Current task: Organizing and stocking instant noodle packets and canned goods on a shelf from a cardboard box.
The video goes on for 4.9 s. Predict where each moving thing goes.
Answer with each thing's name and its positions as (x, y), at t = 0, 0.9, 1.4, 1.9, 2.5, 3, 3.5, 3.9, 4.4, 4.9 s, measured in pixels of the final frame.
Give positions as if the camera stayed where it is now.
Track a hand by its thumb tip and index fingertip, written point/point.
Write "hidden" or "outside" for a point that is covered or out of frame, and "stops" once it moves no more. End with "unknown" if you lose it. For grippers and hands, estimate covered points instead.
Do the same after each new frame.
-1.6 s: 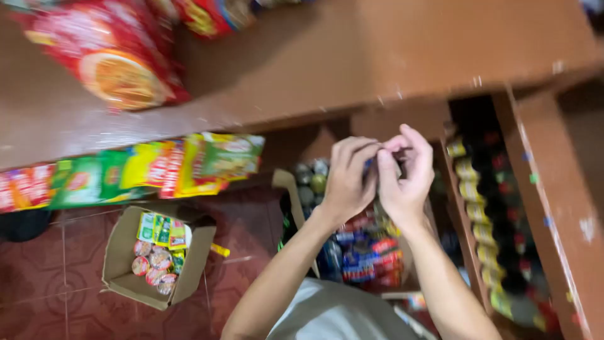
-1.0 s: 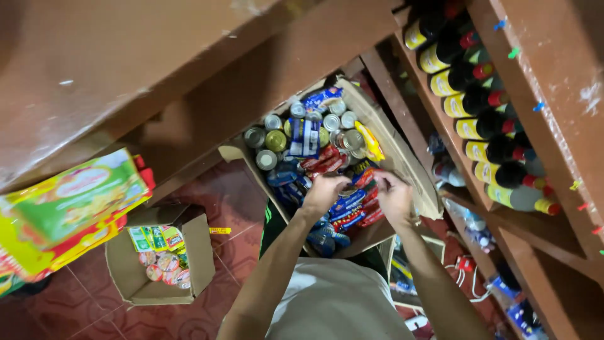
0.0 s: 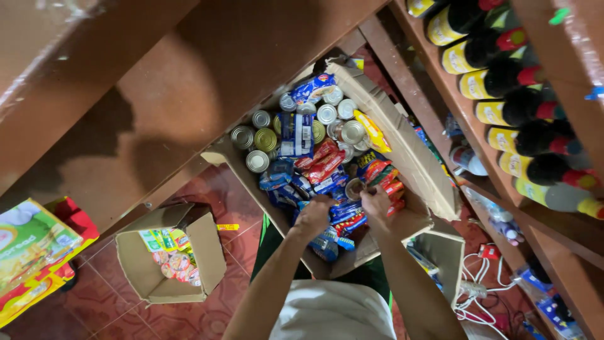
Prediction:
blue instant noodle packet: (345, 210) (263, 202) outside outside outside outside outside outside stops
left hand: (323, 213)/(335, 203) (224, 209)/(235, 188) outside outside outside outside outside outside (263, 229)/(275, 222) (322, 229)/(329, 225)
right hand: (364, 188)/(370, 189) (290, 182)/(285, 168) outside outside outside outside outside outside (284, 216)/(291, 207) (348, 215)/(349, 210)

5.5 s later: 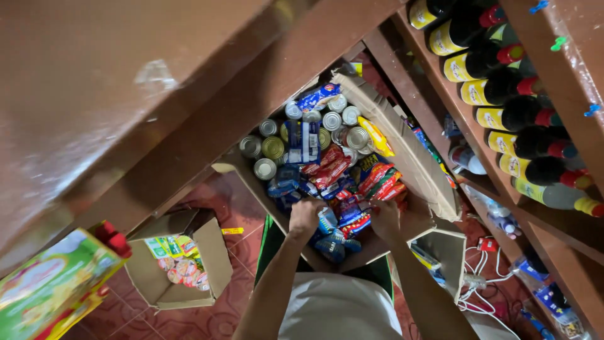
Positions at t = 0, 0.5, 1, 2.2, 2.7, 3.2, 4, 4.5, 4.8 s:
red Ho-Mi noodle packet: (351, 213) (347, 221) (354, 214) outside outside outside outside stops
left hand: (320, 208)/(326, 206) (330, 225)/(341, 214) (362, 227)/(355, 203) outside outside outside (133, 193)/(120, 179) (356, 238)/(352, 230) (348, 245)/(347, 226)
right hand: (372, 209)/(370, 200) (356, 217)/(357, 209) (351, 209)/(358, 206) outside outside outside (113, 190)/(107, 168) (367, 217)/(367, 211) (367, 216)/(366, 209)

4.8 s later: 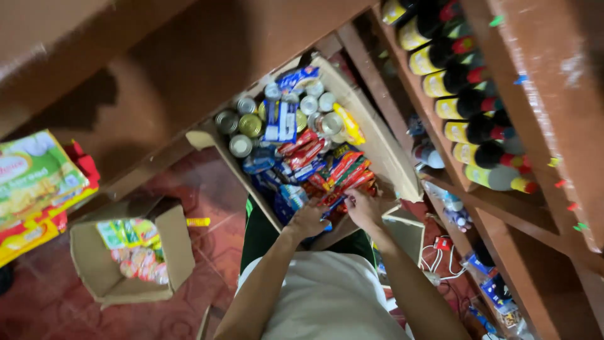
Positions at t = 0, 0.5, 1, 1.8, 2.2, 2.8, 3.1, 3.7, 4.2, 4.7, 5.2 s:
red Ho-Mi noodle packet: (334, 208) (331, 212) (328, 195) (164, 188) outside outside outside outside outside hidden hidden
left hand: (328, 224)/(328, 208) (327, 231)/(329, 215) (322, 193)/(308, 174) (101, 190)/(113, 174) outside outside outside outside outside unknown
right hand: (347, 198)/(347, 192) (334, 201)/(343, 189) (341, 199)/(343, 196) (184, 185)/(180, 155) outside outside outside outside (158, 92)/(156, 38) (310, 151)/(316, 140) (326, 176)/(328, 170)

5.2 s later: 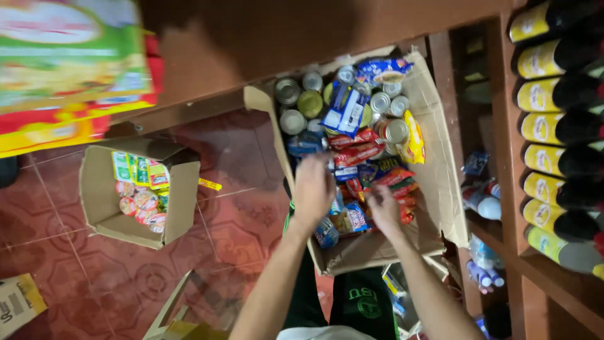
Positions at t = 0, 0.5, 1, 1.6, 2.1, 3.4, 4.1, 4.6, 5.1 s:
blue instant noodle packet: hidden hidden (337, 204) (346, 218) (286, 176) outside outside outside outside
light blue noodle packet: (336, 201) (346, 200) (358, 196) (337, 203) stops
left hand: (328, 171)/(327, 152) (325, 211)/(323, 187) (336, 202)/(331, 196) (334, 260)/(329, 252) (267, 222)/(241, 180) outside outside outside (306, 200)/(316, 188)
right hand: (367, 192)/(371, 187) (342, 216)/(354, 195) (360, 215)/(376, 197) (365, 214)/(367, 208) (307, 206)/(328, 156) unknown

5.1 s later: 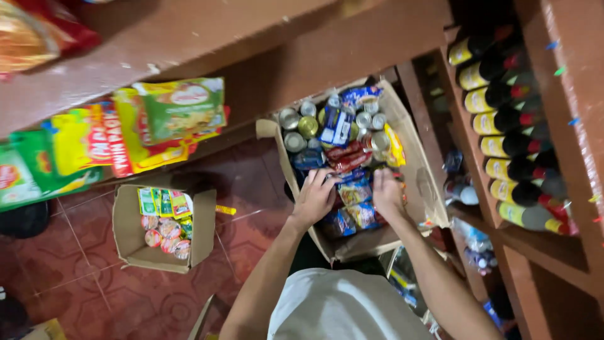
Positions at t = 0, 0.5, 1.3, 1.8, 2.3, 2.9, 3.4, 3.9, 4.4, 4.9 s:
blue instant noodle packet: hidden hidden hidden (357, 216) (331, 209) (250, 165) (192, 12) outside outside outside
left hand: (332, 189)/(339, 179) (329, 218)/(331, 211) (331, 220)/(333, 219) (349, 213)/(343, 209) (340, 239)/(330, 212) (248, 213)/(203, 176) (175, 85)/(118, 49) (128, 62)/(89, 18) (152, 55)/(92, 8) (164, 52)/outside
right hand: (379, 170)/(380, 174) (357, 228)/(353, 221) (356, 228)/(360, 221) (363, 230)/(364, 216) (345, 204)/(345, 202) (266, 193)/(266, 155) (228, 43)/outside outside outside outside

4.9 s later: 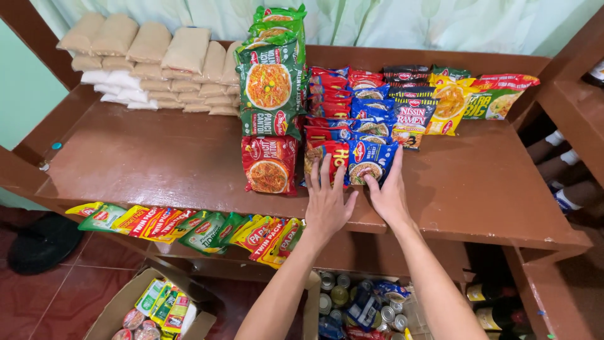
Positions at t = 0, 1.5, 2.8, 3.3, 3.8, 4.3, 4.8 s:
blue instant noodle packet: hidden hidden outside outside outside (265, 315) (213, 324)
left hand: (356, 195)/(341, 165) outside outside outside outside/(348, 337) (255, 313)/(255, 296) (200, 317)/(204, 296)
right hand: (366, 176)/(405, 147) outside outside outside outside/(375, 332) (297, 290)/(297, 286) (246, 298)/(249, 292)

